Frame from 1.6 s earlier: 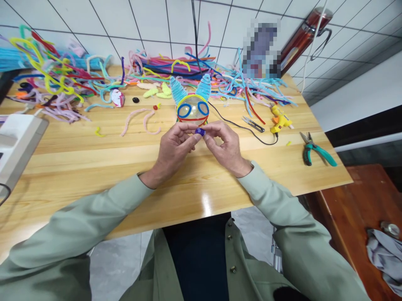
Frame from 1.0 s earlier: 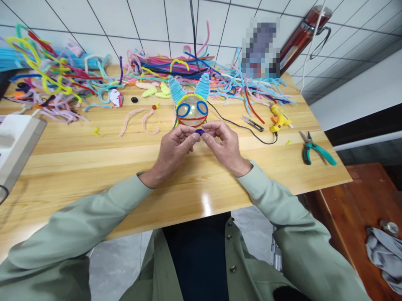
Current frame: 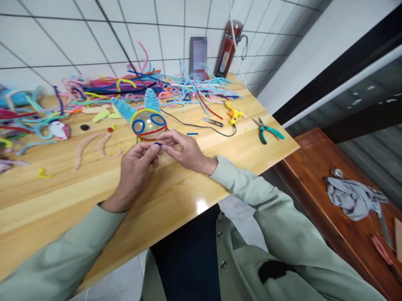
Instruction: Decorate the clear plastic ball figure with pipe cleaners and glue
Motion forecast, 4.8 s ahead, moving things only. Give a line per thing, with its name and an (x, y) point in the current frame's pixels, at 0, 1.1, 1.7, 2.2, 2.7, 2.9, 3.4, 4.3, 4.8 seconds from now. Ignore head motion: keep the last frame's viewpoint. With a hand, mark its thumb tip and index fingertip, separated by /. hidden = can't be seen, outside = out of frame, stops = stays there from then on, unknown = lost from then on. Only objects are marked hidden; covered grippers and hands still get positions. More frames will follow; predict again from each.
small purple pipe cleaner coil: (158, 145) (177, 158) (150, 150) (137, 150) (131, 151) (127, 154) (131, 155) (134, 155) (129, 155)
yellow hot glue gun: (234, 113) (234, 113) (233, 108) (223, 105) (202, 99) (169, 118) (163, 133) (163, 136) (163, 139)
left hand: (162, 145)/(159, 149) (179, 161)/(177, 160) (152, 153)/(152, 153) (141, 154)/(139, 155) (137, 157)/(135, 151) (135, 157)/(134, 154) (140, 156)/(136, 156) (141, 155)/(137, 155) (127, 156)/(134, 156)
right hand: (159, 145)/(155, 140) (177, 152)/(178, 150) (227, 114)/(239, 116) unknown

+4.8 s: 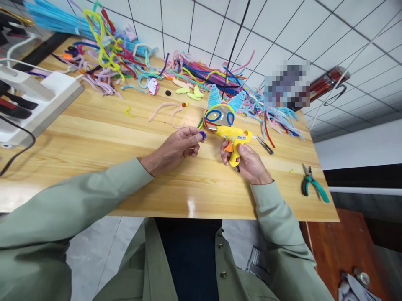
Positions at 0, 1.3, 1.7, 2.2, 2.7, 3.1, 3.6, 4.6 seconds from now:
yellow hot glue gun: (235, 138) (227, 140) stops
right hand: (238, 144)/(225, 148) (232, 146)/(222, 149) (232, 147)/(223, 149) (232, 146)/(223, 149) (230, 146)/(223, 149) stops

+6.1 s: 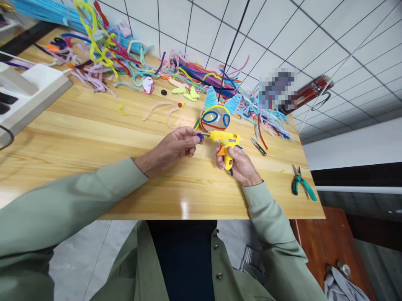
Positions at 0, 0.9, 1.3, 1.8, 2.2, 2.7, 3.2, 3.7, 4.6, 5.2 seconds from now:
small purple pipe cleaner coil: (200, 136) (200, 135) (199, 135) (199, 134) (198, 133) (194, 110) (197, 111) (197, 110) (201, 110) (201, 111)
yellow hot glue gun: (226, 140) (227, 140) (227, 140) (226, 140) (224, 141) (272, 135) (277, 146) (281, 153) stops
left hand: (206, 141)/(197, 138) (205, 139)/(196, 137) (204, 138)/(196, 137) (205, 138)/(196, 137) (203, 137)/(196, 136) (194, 112)/(189, 111) (202, 112)/(194, 111) (199, 112)/(196, 110) (200, 113)/(199, 112) (201, 113)/(200, 113)
right hand: (228, 148)/(218, 151) (227, 148)/(219, 152) (228, 148)/(218, 150) (227, 147)/(218, 151) (226, 148)/(217, 151) (268, 135)/(261, 139) unknown

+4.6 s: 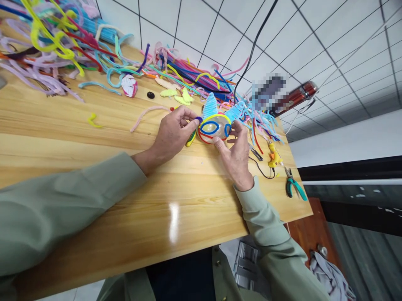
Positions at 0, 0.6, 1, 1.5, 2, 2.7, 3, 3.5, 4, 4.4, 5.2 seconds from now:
left hand: (198, 122)/(197, 121) (198, 122)/(198, 122) (198, 122)/(198, 122) (198, 124)/(199, 120) (199, 123)/(199, 123) (188, 113)/(189, 113) (194, 125)/(190, 114) (170, 122)/(165, 125) (167, 116)/(162, 128) (167, 112)/(163, 126) (172, 120)/(166, 134)
right hand: (212, 138)/(231, 119) (211, 138)/(234, 117) (210, 138)/(234, 117) (211, 138)/(233, 118) (210, 138)/(233, 118) (209, 138)/(234, 117) (211, 138)/(238, 116) (187, 187)/(185, 174) (182, 186)/(181, 179) (188, 180)/(183, 176) (189, 182)/(184, 178)

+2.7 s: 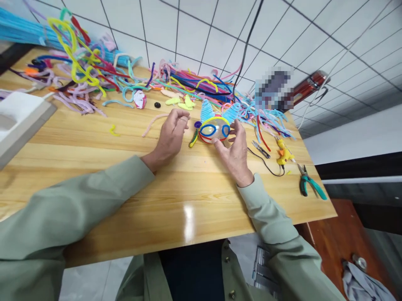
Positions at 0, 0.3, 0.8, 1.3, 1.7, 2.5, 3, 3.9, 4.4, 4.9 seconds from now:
tangle of yellow and pastel pipe cleaners: (79, 65) (79, 65) (79, 65) (79, 65) (79, 65) (79, 65) (79, 65) (93, 65) (110, 61) (128, 60)
left hand: (190, 117)/(190, 117) (195, 127)/(192, 118) (174, 127)/(170, 130) (171, 122)/(168, 132) (171, 118)/(169, 131) (176, 125)/(172, 137) (146, 99)/(148, 98) (151, 86)/(153, 89) (132, 83)/(135, 69) (157, 84)/(155, 71)
right hand: (211, 139)/(234, 117) (212, 138)/(237, 116) (191, 184)/(190, 172) (187, 183)/(187, 178) (193, 178)/(188, 174) (194, 180)/(189, 176) (197, 180)/(191, 176) stops

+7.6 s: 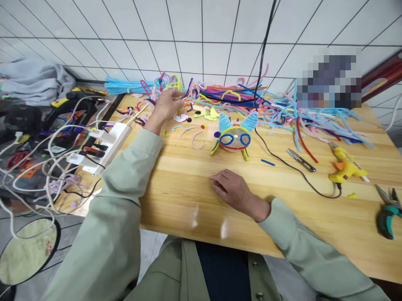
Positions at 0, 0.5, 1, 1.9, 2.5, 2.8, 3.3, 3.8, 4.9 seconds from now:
tangle of yellow and pastel pipe cleaners: (166, 89) (166, 89) (166, 89) (166, 89) (166, 89) (166, 89) (166, 89) hidden (166, 97)
bundle of straight multicolored pipe cleaners: (227, 96) (227, 96) (227, 96) (233, 89) (234, 94) (238, 72) (232, 90) (229, 99) (229, 99)
white and pink pipe cleaner piece: (181, 118) (175, 109) hidden hidden hidden hidden hidden hidden hidden
left hand: (189, 100)/(184, 98) (176, 106)/(176, 107) (189, 112)/(193, 115) (210, 91)/(217, 81) (216, 104)/(222, 89) (214, 80)/(217, 74) (214, 94)/(215, 85) unknown

